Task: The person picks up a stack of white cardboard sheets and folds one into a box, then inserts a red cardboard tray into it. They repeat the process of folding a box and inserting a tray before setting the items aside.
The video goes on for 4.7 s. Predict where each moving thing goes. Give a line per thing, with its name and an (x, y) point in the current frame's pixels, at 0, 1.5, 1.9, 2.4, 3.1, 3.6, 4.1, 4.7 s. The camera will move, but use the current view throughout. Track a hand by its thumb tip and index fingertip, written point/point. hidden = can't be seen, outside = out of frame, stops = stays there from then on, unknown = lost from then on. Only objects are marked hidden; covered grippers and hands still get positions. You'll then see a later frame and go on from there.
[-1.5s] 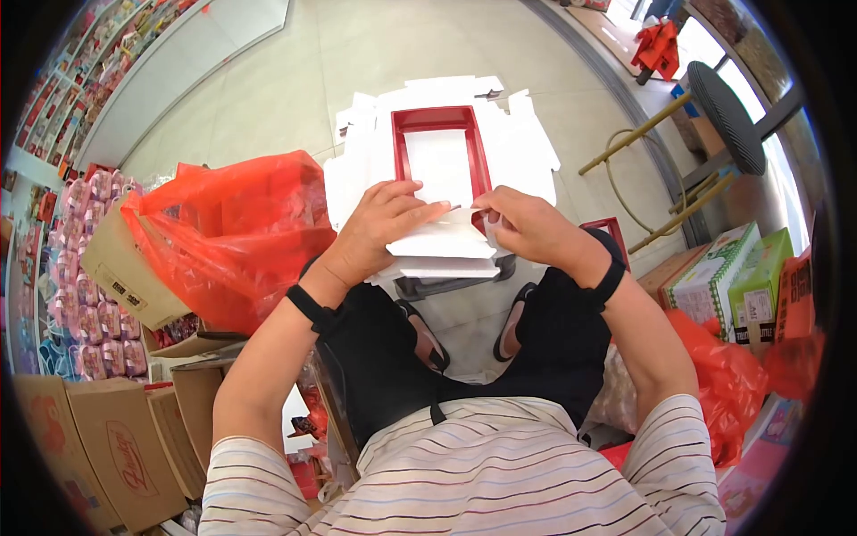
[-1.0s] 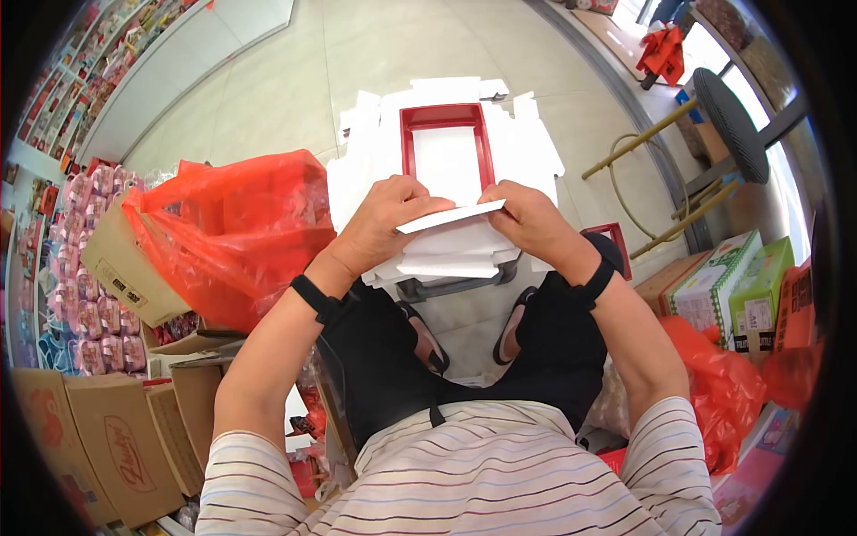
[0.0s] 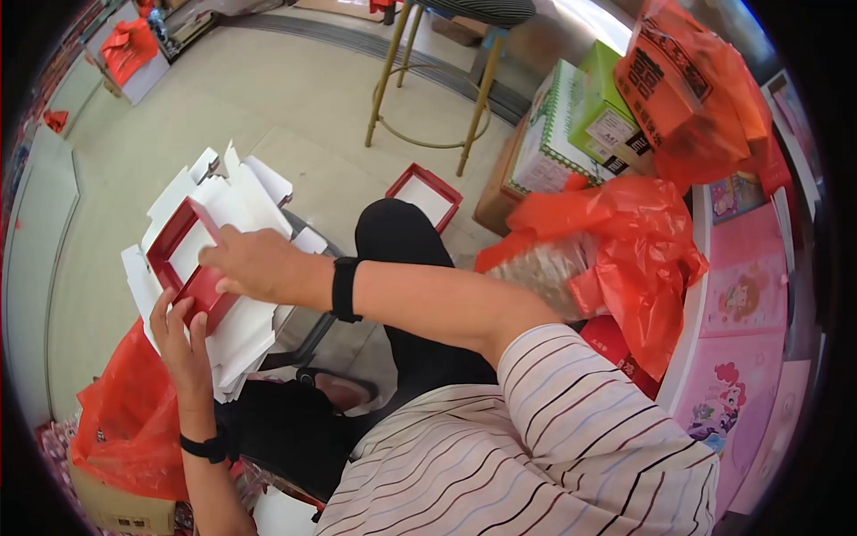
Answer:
red and white cardboard tray: (191, 261) (188, 276) (185, 272) (190, 263) (183, 275) (178, 278) (201, 223) (207, 223)
left hand: (197, 318)/(182, 299) (213, 318)/(212, 305) (216, 306)/(218, 305) (226, 308)/(219, 299) (223, 299)/(224, 297) (214, 310)/(203, 300) (195, 457)/(177, 446) (290, 525)/(305, 523)
right hand: (224, 289)/(215, 257) (238, 289)/(235, 273) (240, 281)/(236, 267) (254, 250)/(239, 243) (237, 286)/(236, 273) (241, 271)/(236, 264) (249, 250)/(242, 227) (249, 240)/(244, 204)

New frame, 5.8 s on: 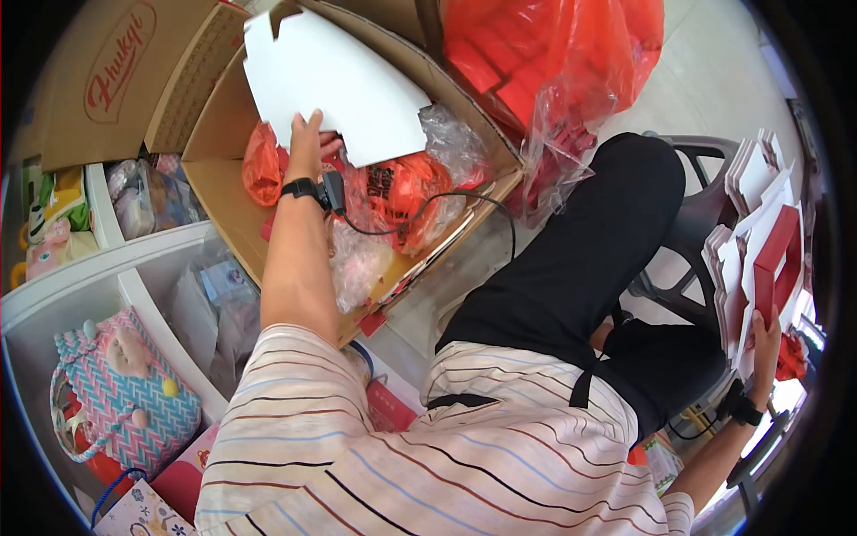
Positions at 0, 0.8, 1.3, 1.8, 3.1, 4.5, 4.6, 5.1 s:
white and gold cardboard sheet: (332, 86) (260, 52) (319, 58) stops
orange plastic bag with black print: (404, 194) (404, 194) (404, 194) (406, 176) (399, 190) (402, 179) (403, 180) (407, 186)
left hand: (319, 110)/(307, 112) (242, 26)/(241, 33) (342, 71)/(342, 79) (421, 202)/(393, 169) (367, 206)/(349, 195) (427, 225)/(428, 213) (418, 221)/(417, 209) (383, 169)/(386, 176)

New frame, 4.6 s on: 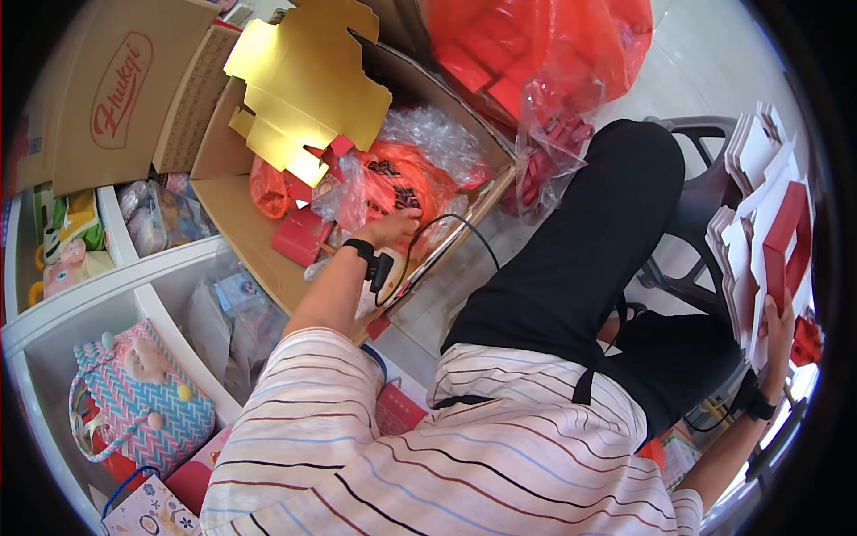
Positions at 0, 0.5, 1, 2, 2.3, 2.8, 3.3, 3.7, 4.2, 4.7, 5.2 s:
red and white cardboard tray: (787, 244) (785, 242) (775, 234) (770, 224) (771, 225) (787, 238) (777, 241) (794, 258) (722, 383) (694, 373) (691, 370)
left hand: (421, 225)/(421, 213) (381, 176)/(386, 183) (771, 204)/(770, 179) (761, 259)/(767, 243) (763, 259)/(770, 244) (776, 277)/(785, 266) (757, 262)/(768, 253) (775, 295)/(790, 282) (746, 249)/(771, 209) stops
right hand: (771, 296)/(781, 287) (768, 302)/(775, 287) (771, 304)/(776, 305) (767, 299)/(770, 300) (767, 299)/(772, 297) (778, 325)/(783, 321) (762, 334)/(768, 332) (769, 340)/(773, 336) (710, 396)/(704, 397) (685, 378)/(679, 381) (661, 394)/(660, 390)

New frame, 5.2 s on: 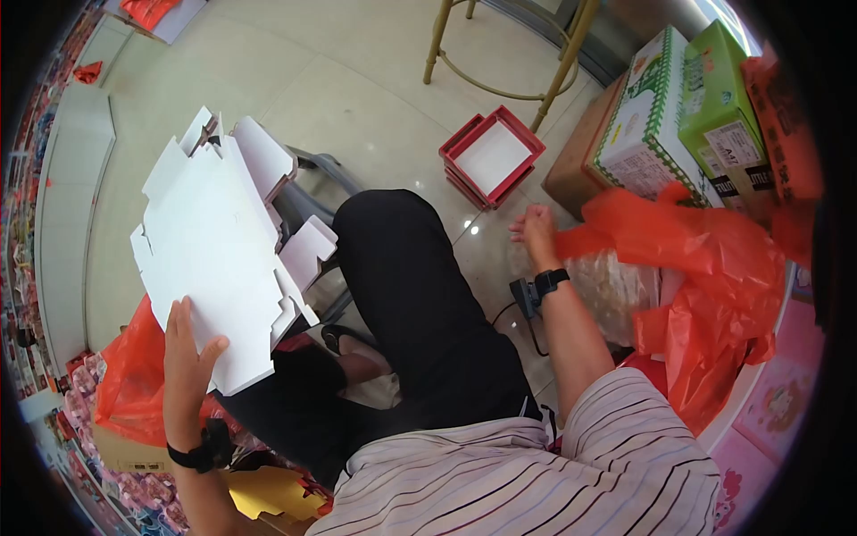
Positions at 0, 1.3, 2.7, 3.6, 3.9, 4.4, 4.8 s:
red and white cardboard tray: (494, 157) (433, 134) (416, 126) stops
red and white folding box blank: (214, 255) (214, 255) (207, 265) (215, 278) (210, 298) (208, 309) (185, 297)
stack of red cardboard trays: (475, 174) (421, 132) (399, 146) stops
left hand: (218, 340)/(183, 301) (229, 341)/(182, 300) (178, 352)/(166, 342) (213, 379)/(203, 344) (237, 402)/(212, 356) (193, 386)/(195, 381) (178, 386)/(180, 381)
right hand: (527, 208)/(527, 204) (481, 138)/(454, 152) (225, 231)/(239, 226) (241, 284)/(238, 270) (247, 345)/(241, 321) (253, 382)/(240, 341) (215, 315)/(231, 302)

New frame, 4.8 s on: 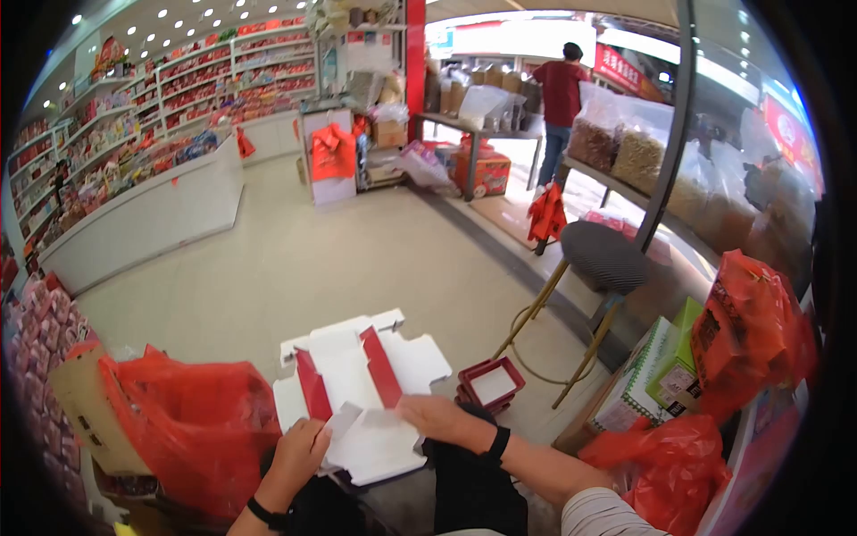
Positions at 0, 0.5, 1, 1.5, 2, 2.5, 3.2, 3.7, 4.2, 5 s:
red and white folding box blank: (352, 395) (354, 394) (355, 393) (352, 384) (353, 381) (351, 381) (350, 383) (357, 384) stops
left hand: (329, 432)/(325, 431) (333, 416)/(332, 416) (339, 425)/(333, 425) (343, 420)/(343, 395) (349, 425)/(354, 418) (345, 421)/(343, 406) (335, 451)/(334, 435) (344, 434)/(359, 419) (355, 435)/(362, 423) (356, 434)/(353, 417)
right hand: (400, 412)/(406, 412) (389, 412)/(393, 410) (386, 403)/(391, 402) (387, 409)/(389, 405) (390, 415)/(388, 410) (385, 416)/(388, 410) (383, 412)/(388, 409) (391, 417)/(395, 414) (393, 429)/(393, 419) (384, 421)/(389, 401)

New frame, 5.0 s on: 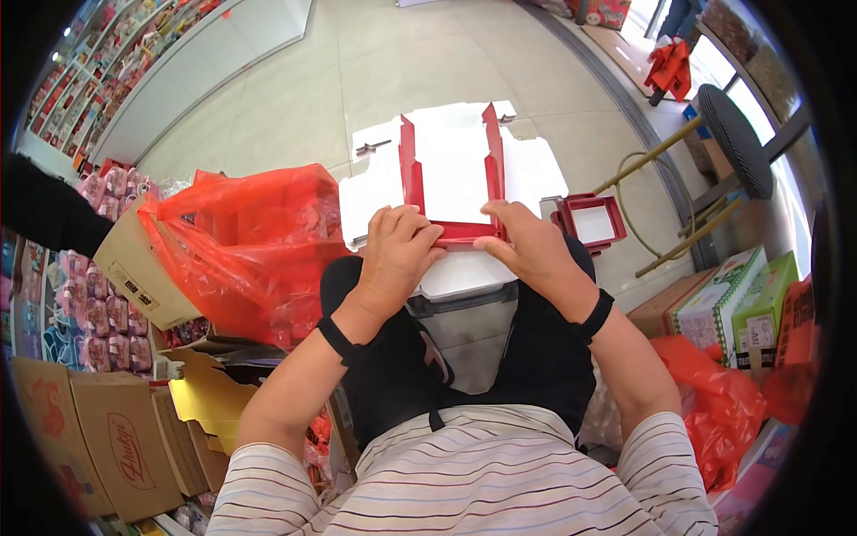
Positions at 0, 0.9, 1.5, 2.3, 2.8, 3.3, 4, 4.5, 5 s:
red and white folding box blank: (453, 181) (445, 175) (441, 175) (467, 183) (477, 190) (447, 232) (427, 224) (428, 218) (426, 215)
left hand: (440, 254)/(439, 231) (439, 254)/(432, 239) (436, 252)/(432, 240) (410, 231)/(428, 215) (411, 217)/(427, 203) (401, 281)/(413, 246) (401, 253)/(396, 248) (410, 242)/(402, 241) (416, 252)/(409, 250)
right hand: (480, 243)/(491, 216) (481, 250)/(494, 234) (482, 250)/(496, 238) (460, 309)/(448, 262) (569, 224)/(562, 216) (522, 232)/(494, 214) (466, 252)/(478, 251) (459, 245)/(472, 246) (457, 244)/(469, 245)

